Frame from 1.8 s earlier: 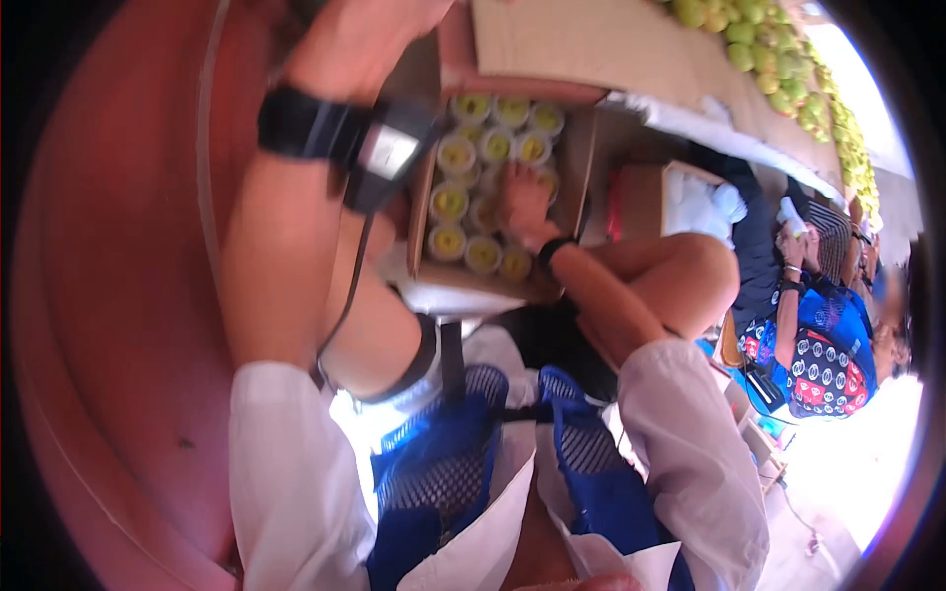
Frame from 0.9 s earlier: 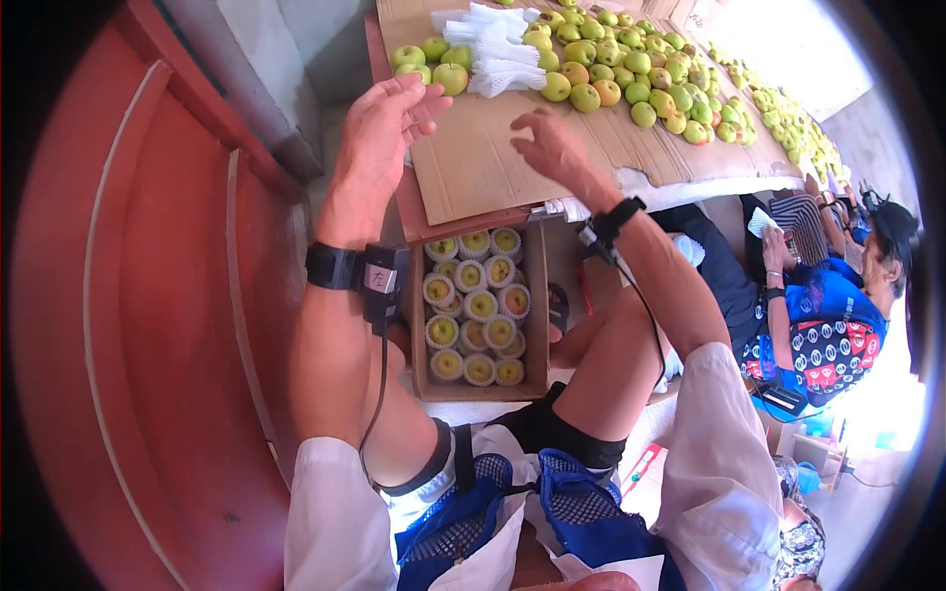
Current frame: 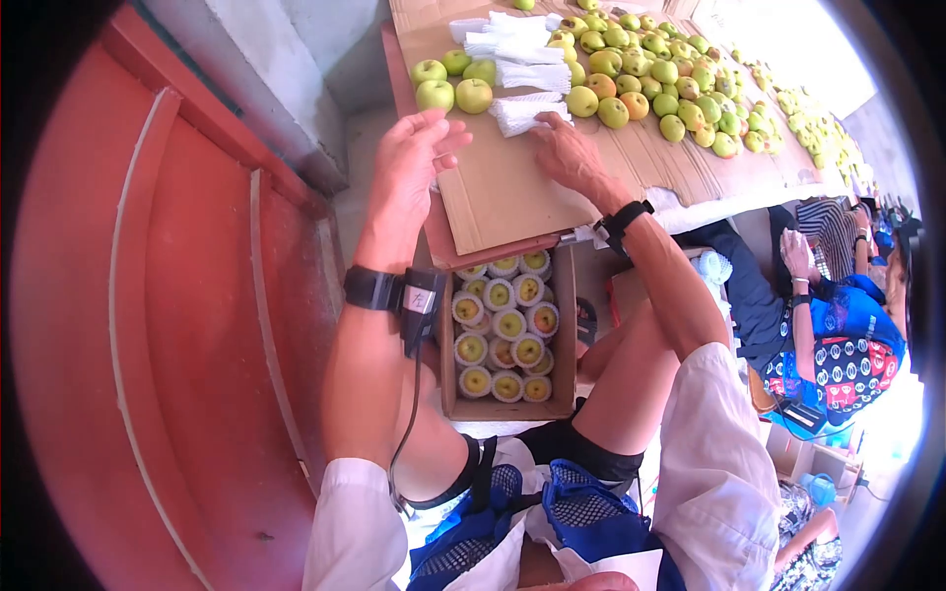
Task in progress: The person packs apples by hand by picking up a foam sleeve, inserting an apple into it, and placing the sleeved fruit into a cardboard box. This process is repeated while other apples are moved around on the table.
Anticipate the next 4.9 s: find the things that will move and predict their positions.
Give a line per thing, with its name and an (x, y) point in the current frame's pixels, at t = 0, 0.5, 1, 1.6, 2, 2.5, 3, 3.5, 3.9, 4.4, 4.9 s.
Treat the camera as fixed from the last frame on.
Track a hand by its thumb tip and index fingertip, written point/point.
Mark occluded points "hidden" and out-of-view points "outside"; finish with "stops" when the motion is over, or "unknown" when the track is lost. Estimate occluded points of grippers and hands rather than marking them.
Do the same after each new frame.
white foam net sleeve: hidden hidden hidden hidden hidden hidden (515, 112) (514, 112) (497, 117) (526, 121) (566, 128)
stack of white foam sleeves: (528, 112) (525, 126) (526, 128) (518, 135) (509, 131) (506, 133) (486, 140) (503, 141) (479, 127) stops
stack of white foam sleeves: (534, 75) (534, 75) (534, 75) (507, 95) (521, 91) (534, 92) stops
left hand: (443, 121)/(445, 116) (493, 158)/(495, 159) (514, 156)/(514, 160) (511, 146)/(518, 149) (497, 144)/(503, 147) (492, 144)/(501, 148) (476, 145)/(484, 145) (497, 129)/(491, 128) (498, 128)/(502, 112) (512, 137)/(516, 115) (545, 150)/(544, 105)
right hand: (546, 148)/(535, 135) (538, 160)/(531, 145) (554, 86)/(557, 64) (519, 105)/(511, 81) (542, 93)/(539, 83) (519, 140)/(521, 134) (536, 118)/(536, 120) (539, 127)/(542, 127) (517, 147)/(519, 139) (555, 110)/(546, 125) (578, 124)/(563, 124)

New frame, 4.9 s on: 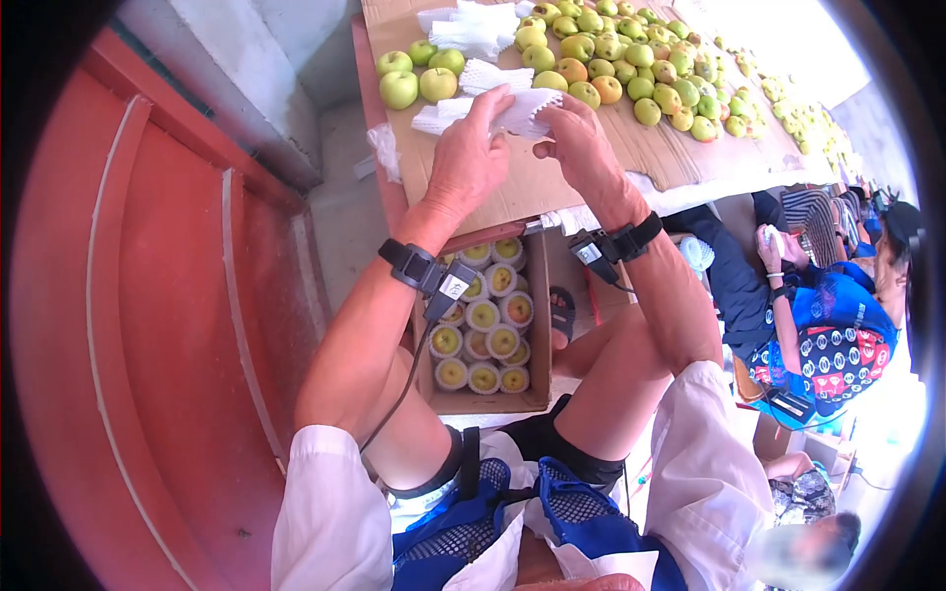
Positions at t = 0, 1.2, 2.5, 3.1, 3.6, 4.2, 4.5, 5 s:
white foam net sleeve: (526, 112) (506, 112) (512, 113) (512, 118) (507, 121) (464, 108) stops
left hand: (504, 135)/(502, 90) (481, 99)/(496, 92) (476, 92)/(499, 84) (480, 109)/(484, 106) (489, 116)/(484, 106) (446, 100)/(461, 82) (447, 100)/(457, 78) (450, 104)/(457, 88)
right hand: (539, 107)/(525, 109) (538, 100)/(524, 103) (543, 92)/(528, 89) (538, 96)/(527, 97) (529, 95)/(515, 105) (513, 103)/(502, 99) (495, 118)/(493, 109) (495, 109)/(486, 111)

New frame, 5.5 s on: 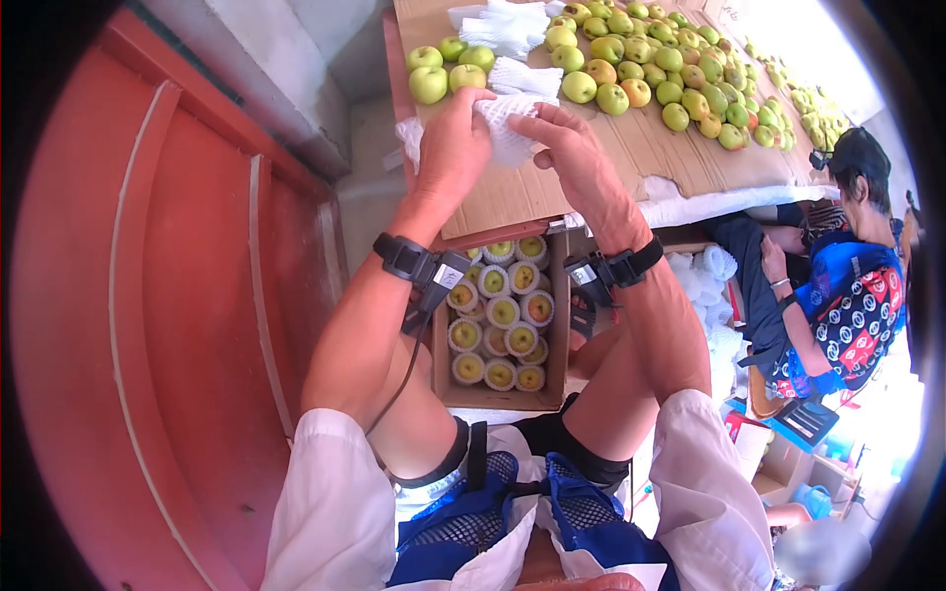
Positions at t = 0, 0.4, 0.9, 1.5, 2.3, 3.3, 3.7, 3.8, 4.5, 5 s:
white foam net sleeve: (508, 127) (525, 128) (536, 132) (504, 116) (481, 115) (490, 108) (474, 105) (474, 108) (475, 138) (481, 138)
large yellow-green blushed apple: (560, 40) (560, 40) (560, 40) (560, 40) (553, 33) (583, 70) (585, 90) (585, 96) (550, 135) (551, 142)
green apple with dark spots: (568, 58) (568, 58) (568, 58) (568, 58) (568, 58) (568, 58) (605, 124) (606, 128) (599, 144) (594, 154)
yellow-orange apple: (600, 72) (600, 72) (600, 72) (600, 72) hidden hidden hidden hidden (617, 127) (618, 127)
blemished green apple: (612, 99) (612, 99) (612, 99) (612, 99) (612, 99) (612, 99) (634, 142) (634, 147) (647, 151) (647, 151)
left hand: (483, 116)/(487, 97) (485, 91)/(509, 90) (501, 102)/(525, 99) (483, 96)/(501, 85) (455, 95)/(477, 91) (466, 87)/(488, 83) (453, 89)/(470, 83) (454, 90)/(471, 84) (464, 121)/(472, 116) (470, 121)/(477, 116)
right hand: (520, 117)/(510, 121) (554, 104)/(530, 99) (556, 104)/(532, 101) (601, 89)/(597, 84) (546, 44)/(550, 21) (584, 81)/(585, 59) (588, 104)/(584, 78) (588, 110)/(582, 83) (567, 154)/(542, 117) (574, 131)/(568, 108)

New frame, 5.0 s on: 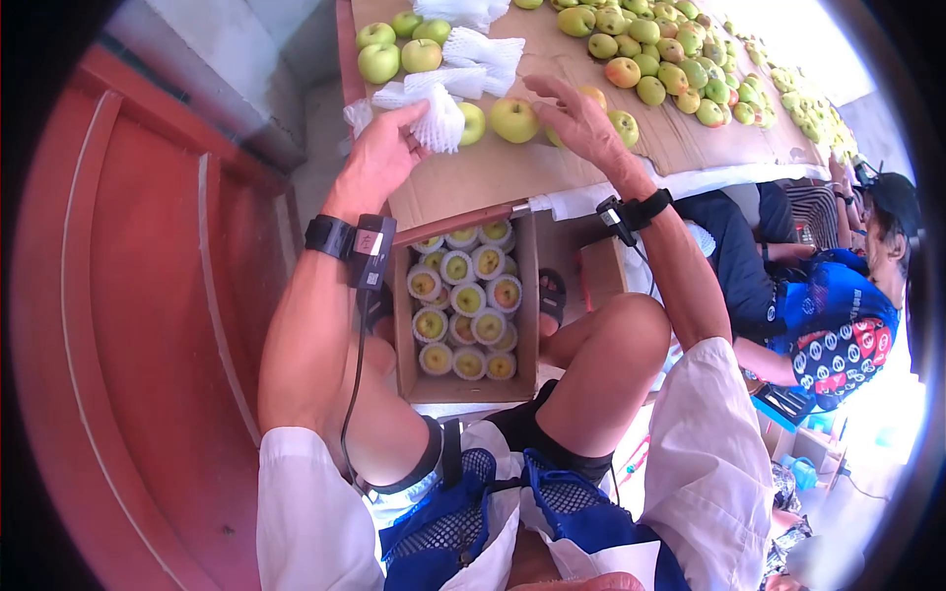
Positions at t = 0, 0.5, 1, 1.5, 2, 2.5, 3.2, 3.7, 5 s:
white foam net sleeve: (435, 118) (423, 116) (418, 112) (417, 111) (417, 98) (424, 93) (440, 86) (443, 91) (456, 89)
oblong yellow-green apple: (576, 21) (576, 21) (576, 21) (576, 21) (566, 20) (545, 52) (532, 59) stops
small green apple: (602, 46) (602, 46) (602, 46) (602, 46) (598, 55) (564, 80) (548, 84) stops
left hand: (421, 101)/(430, 94) (408, 98)/(418, 94) (404, 96)/(416, 91) (395, 92)/(413, 87) (395, 79)/(414, 75) (404, 74)/(420, 70) (424, 65)/(437, 63) (428, 71)/(441, 70) (442, 70)/(454, 66)
right hand: (540, 107)/(533, 82) (553, 99)/(540, 83) (654, 53)/(654, 43) (595, 10)/outside (557, 29)/(569, 10) (550, 61)/(546, 30) (572, 56)/(557, 28) (630, 16)/(645, 7) (590, 52)/(594, 38)

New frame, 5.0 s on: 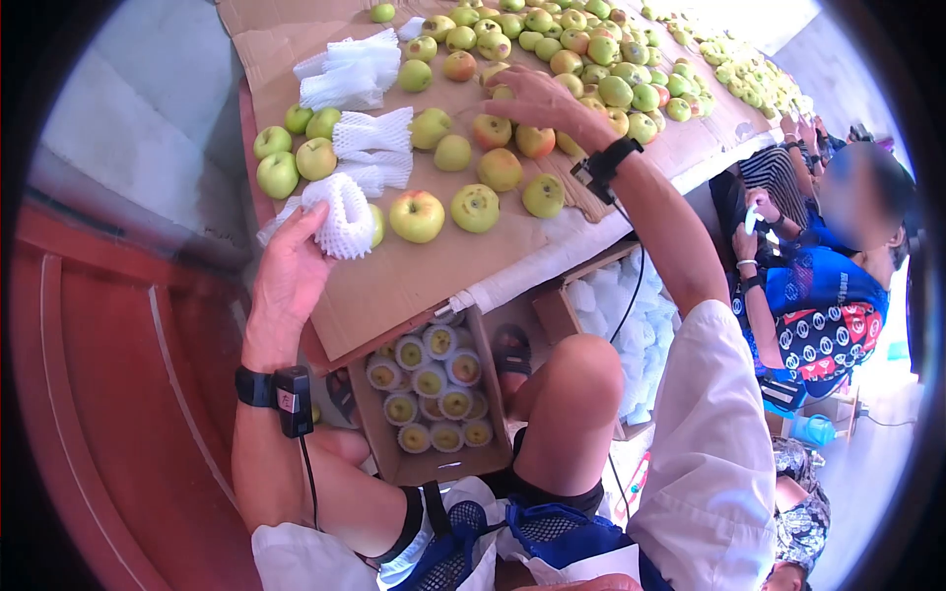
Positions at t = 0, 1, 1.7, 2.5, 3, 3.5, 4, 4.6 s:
white foam net sleeve: (340, 216) (327, 224) (264, 254) (226, 272) (214, 271) (222, 269) (230, 278) (285, 316)
smooth green apple: (372, 225) (372, 225) (372, 225) (351, 234) (326, 271) (336, 289) (354, 307) (315, 374)
left hand: (318, 203)/(335, 185) (296, 212)/(315, 188) (230, 257)/(250, 223) (194, 280)/(213, 243) (184, 286)/(200, 247) (188, 281)/(206, 244) (196, 286)/(214, 250) (241, 329)/(269, 296)
right hand: (487, 108)/(492, 85) (520, 159)/(519, 113) (387, 226)/(387, 192) (347, 253)/(352, 186) (349, 284)/(337, 217) (370, 273)/(339, 252) (368, 313)/(364, 255) (321, 299)/(313, 292)

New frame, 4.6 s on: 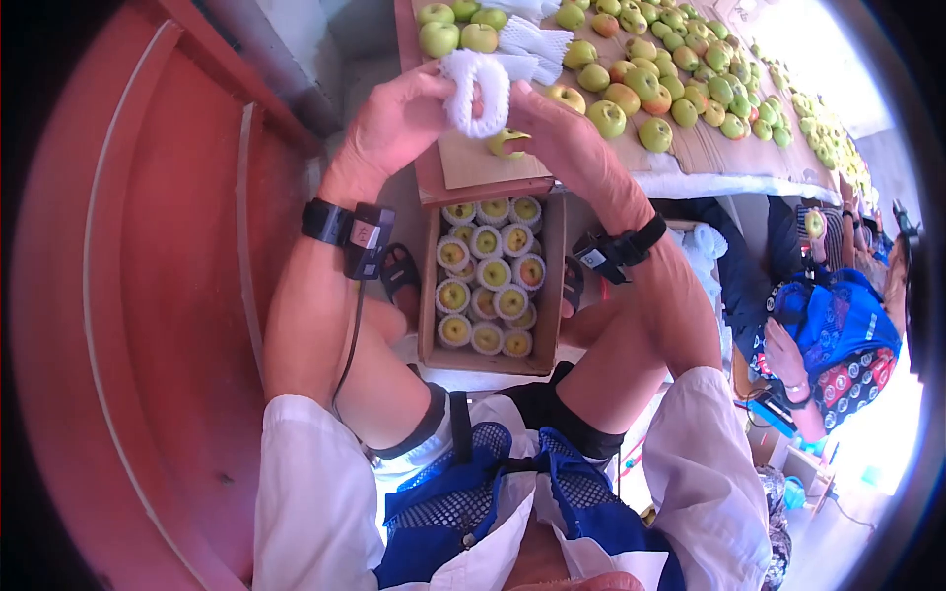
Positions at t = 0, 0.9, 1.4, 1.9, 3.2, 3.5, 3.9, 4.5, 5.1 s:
white foam net sleeve: (475, 93) (511, 115) (511, 122) (510, 122) (520, 113) (522, 106) (523, 97) (517, 87) (513, 85)
smooth green apple: (507, 137) (507, 137) (507, 137) (512, 120) (526, 108) (526, 101) (527, 90) (517, 80) (512, 76)
left hand: (439, 77)/(475, 69) (472, 102)/(507, 91) (479, 96)/(506, 96) (482, 101)/(492, 108) (488, 82)/(495, 90) (485, 77)/(493, 84) (487, 69)/(492, 74) (478, 62)/(484, 70) (470, 61)/(481, 70)
right hand: (522, 89)/(491, 98) (543, 86)/(525, 95) (545, 101)/(532, 106) (534, 107)/(529, 115) (552, 83)/(551, 89) (556, 74)/(553, 82) (562, 64)/(553, 69) (555, 52)/(547, 58) (550, 48)/(542, 54)

